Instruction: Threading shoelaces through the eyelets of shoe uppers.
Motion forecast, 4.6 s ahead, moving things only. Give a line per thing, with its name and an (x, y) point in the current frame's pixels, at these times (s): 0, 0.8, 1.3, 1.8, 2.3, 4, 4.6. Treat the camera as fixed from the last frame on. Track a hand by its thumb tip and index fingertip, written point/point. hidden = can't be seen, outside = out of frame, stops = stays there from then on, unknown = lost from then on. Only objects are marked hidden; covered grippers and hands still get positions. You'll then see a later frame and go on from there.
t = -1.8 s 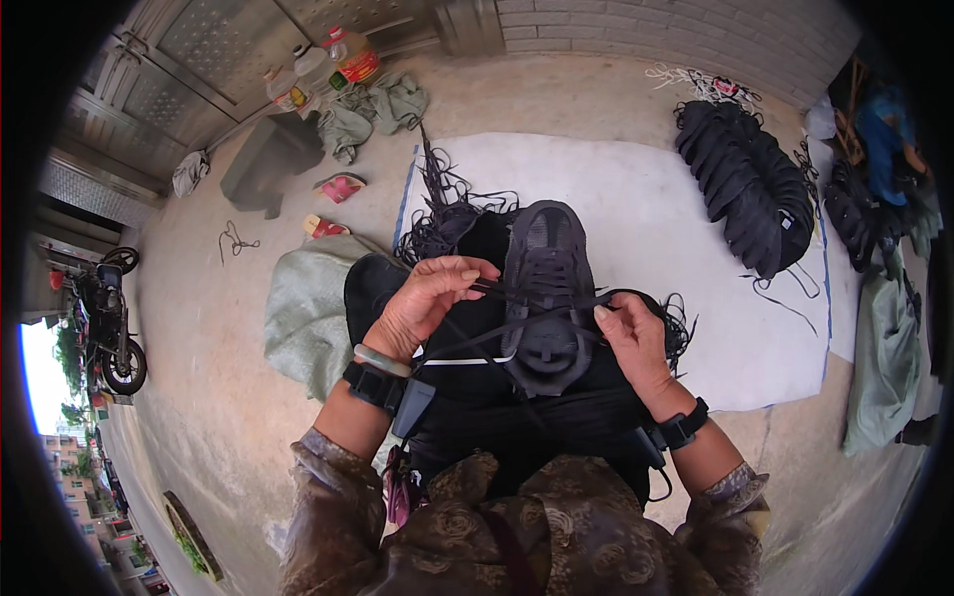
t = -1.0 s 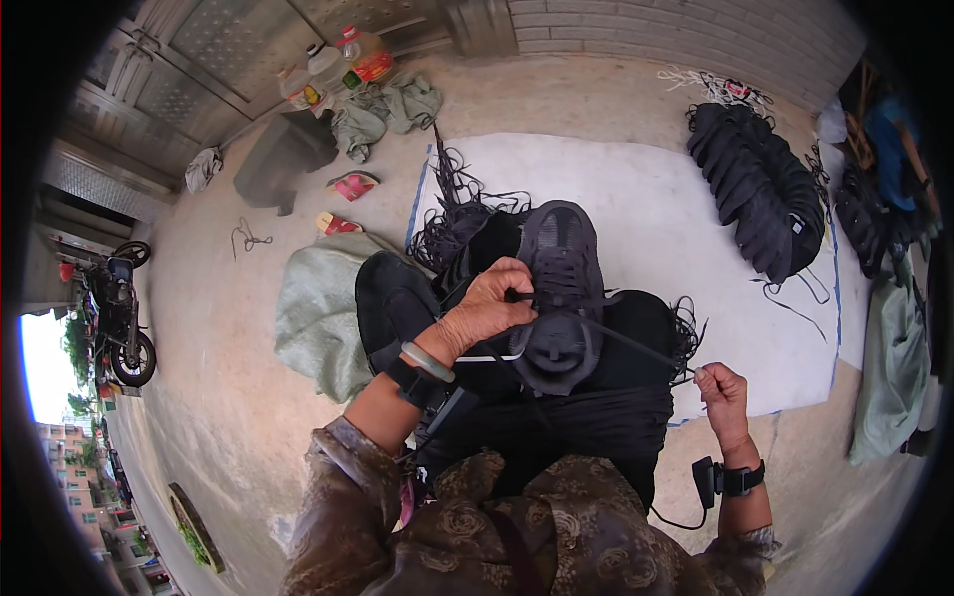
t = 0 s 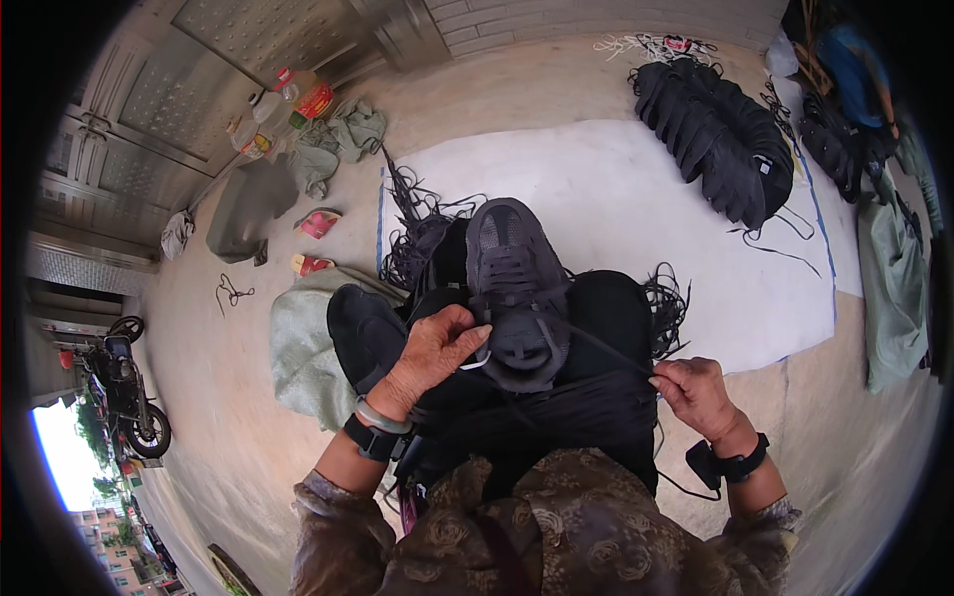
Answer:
black shoelace: (522, 298) (515, 306) (511, 297) (513, 285) (517, 277) hidden hidden
left hand: (483, 332)/(469, 332) (402, 388)/(401, 399) (473, 377)/(453, 343) (497, 347)/(489, 323) (490, 334)/(485, 316) (458, 330)/(458, 318) (453, 332)/(457, 315)
right hand: (658, 380)/(661, 370) (689, 359)/(692, 358) (598, 342)/(609, 311) (549, 341)/(555, 307) (554, 331)/(565, 324) (551, 311)/(556, 298) (551, 311)/(558, 294)

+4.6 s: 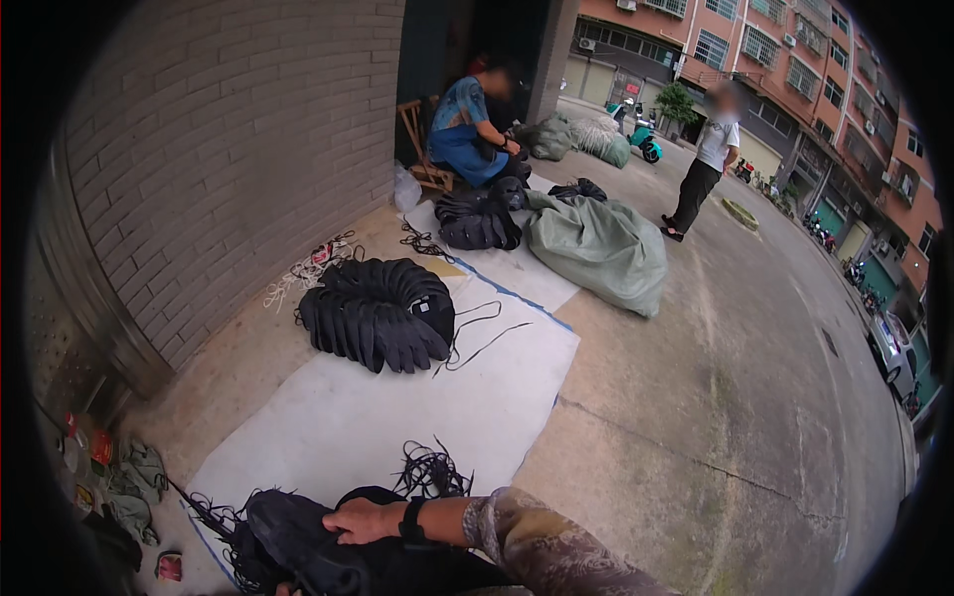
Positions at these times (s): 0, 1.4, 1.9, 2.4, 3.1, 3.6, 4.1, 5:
black shoelace: hidden (365, 458) hidden hidden hidden hidden (294, 541) (296, 541)
right hand: (344, 542)/(338, 528) (446, 353)/(442, 347) (370, 525)/(376, 527) (327, 532)/(333, 534) (335, 522)/(343, 522) (332, 531)/(336, 530) (336, 538)/(345, 534) (325, 538)/(333, 534)

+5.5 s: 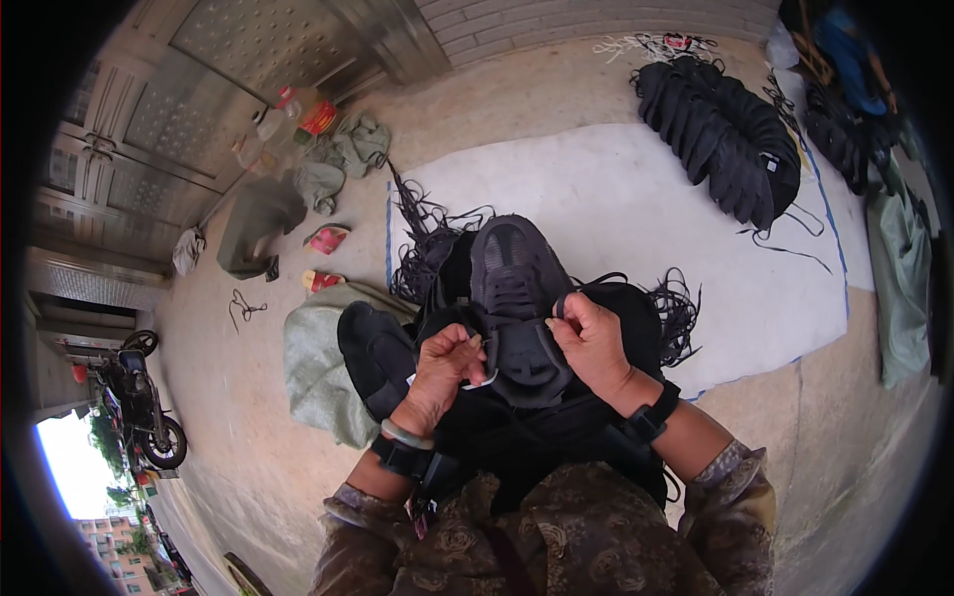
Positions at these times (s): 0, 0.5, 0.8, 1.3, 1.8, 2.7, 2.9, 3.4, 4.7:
black shoelace: (514, 295) (517, 296) (515, 297) (515, 297) (516, 298) (544, 329) (549, 323) (518, 307) (518, 301)
left hand: (476, 338)/(471, 347) (482, 333)/(479, 343) (488, 330)/(485, 343) (491, 330)/(481, 337) (510, 335)/(488, 320) (502, 345)/(498, 326) (499, 342)/(489, 328) (479, 321)/(474, 299) (509, 335)/(508, 322)
right hand: (553, 318)/(564, 318) (549, 322)/(561, 325) (546, 343)/(559, 325) (556, 337)/(563, 325) (553, 345)/(561, 328) (676, 374)/(679, 372) (697, 388)/(696, 375) (578, 358)/(584, 330) (551, 355)/(565, 335)

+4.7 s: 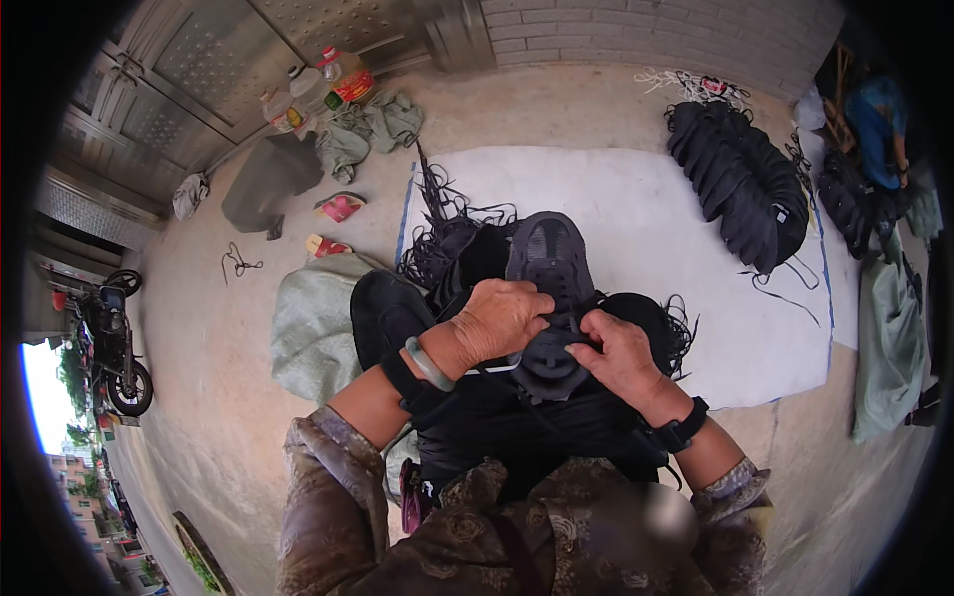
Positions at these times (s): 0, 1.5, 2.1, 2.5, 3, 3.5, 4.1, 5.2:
black shoelace: (553, 294) (552, 312) (552, 309) (555, 301) (569, 304) (528, 322) (549, 312) (546, 320)
left hand: (539, 325)/(541, 312) (524, 346)/(514, 331) (513, 340)/(521, 315) (531, 328)/(530, 305) (561, 337)/(561, 329) (341, 366)/(341, 360) (491, 345)/(491, 328) (467, 348)/(468, 330)
right hand: (575, 350)/(591, 333) (661, 374)/(664, 366) (605, 358)/(602, 385) (575, 356)/(592, 327) (581, 347)/(583, 320) (576, 349)/(586, 325) (587, 316)/(593, 313) (626, 367)/(629, 347)

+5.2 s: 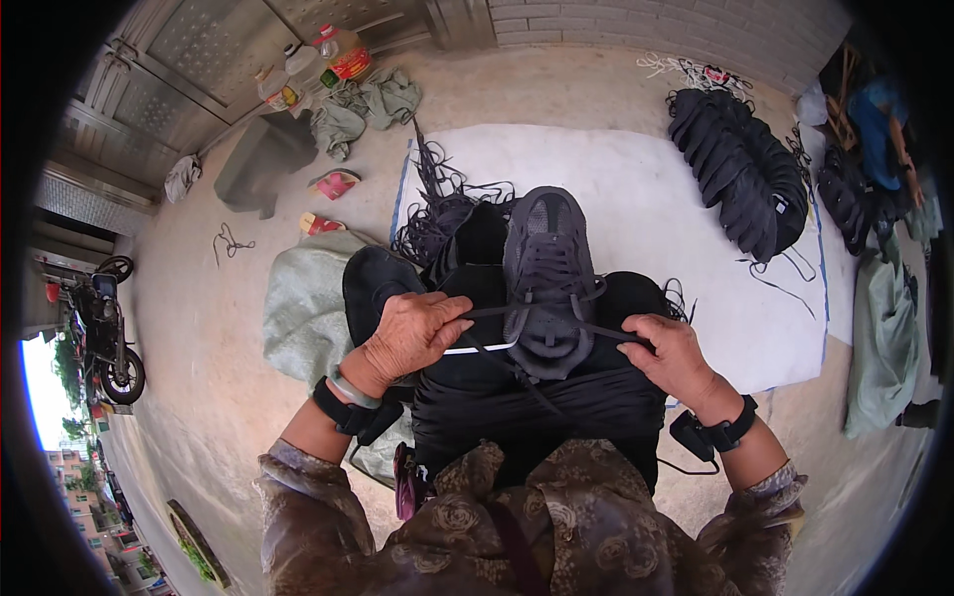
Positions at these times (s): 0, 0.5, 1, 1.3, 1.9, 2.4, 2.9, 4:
black shoelace: (547, 297) (553, 300) (555, 296) (556, 288) (561, 283) (562, 280) (553, 277) (546, 276)
left hand: (465, 324)/(466, 306) (371, 320)/(370, 312) (434, 334)/(429, 349) (508, 307)/(510, 321) (497, 296)/(499, 313) (495, 294)/(499, 296) (509, 294)/(507, 292) (521, 294)/(521, 290)
right hand: (628, 347)/(631, 326) (722, 339)/(725, 328) (680, 329)/(680, 349) (599, 322)/(595, 329) (601, 300)/(604, 305) (586, 301)/(595, 311) (562, 327)/(565, 335) (541, 317)/(528, 314)

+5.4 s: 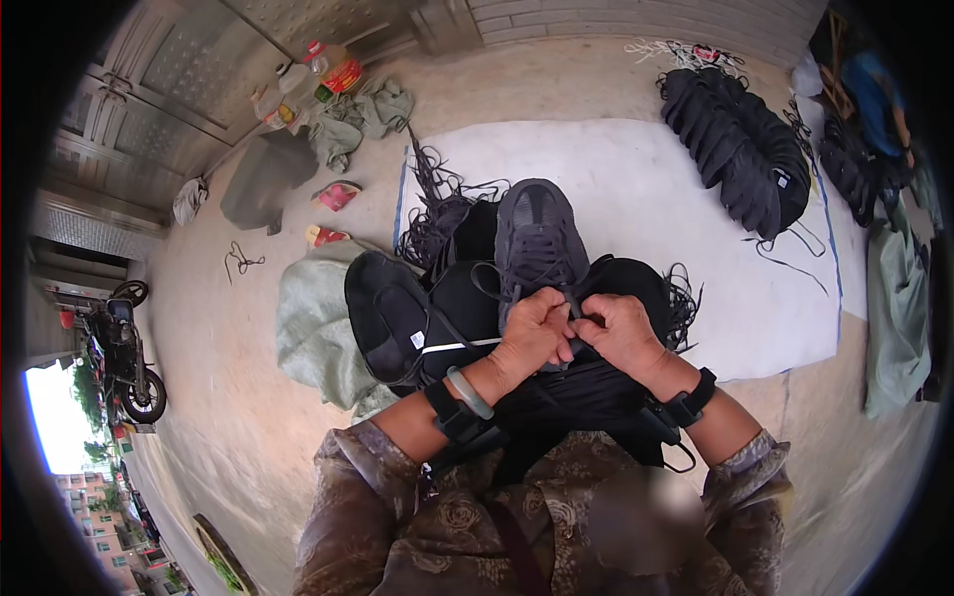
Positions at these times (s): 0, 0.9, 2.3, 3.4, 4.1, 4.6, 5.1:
dark grey shoe upper: (540, 268) (537, 272) (527, 271) (524, 194) (524, 194) (524, 194) hidden
dark grey shoe upper: (386, 314) (386, 314) (405, 262) (408, 262) (513, 309) (536, 282) (539, 280)
left hand: (565, 308)/(573, 310) (432, 330)/(427, 330) (341, 292)/(336, 292) (346, 292)/(376, 304) (517, 413)/(509, 385) (566, 384)/(573, 366) (504, 327)/(491, 300)
right hand: (580, 322)/(590, 318) (577, 324)/(589, 325) (519, 312)/(523, 306) (481, 400)/(480, 379) (612, 347)/(611, 344) (577, 344)/(599, 301) (574, 311)/(596, 281)

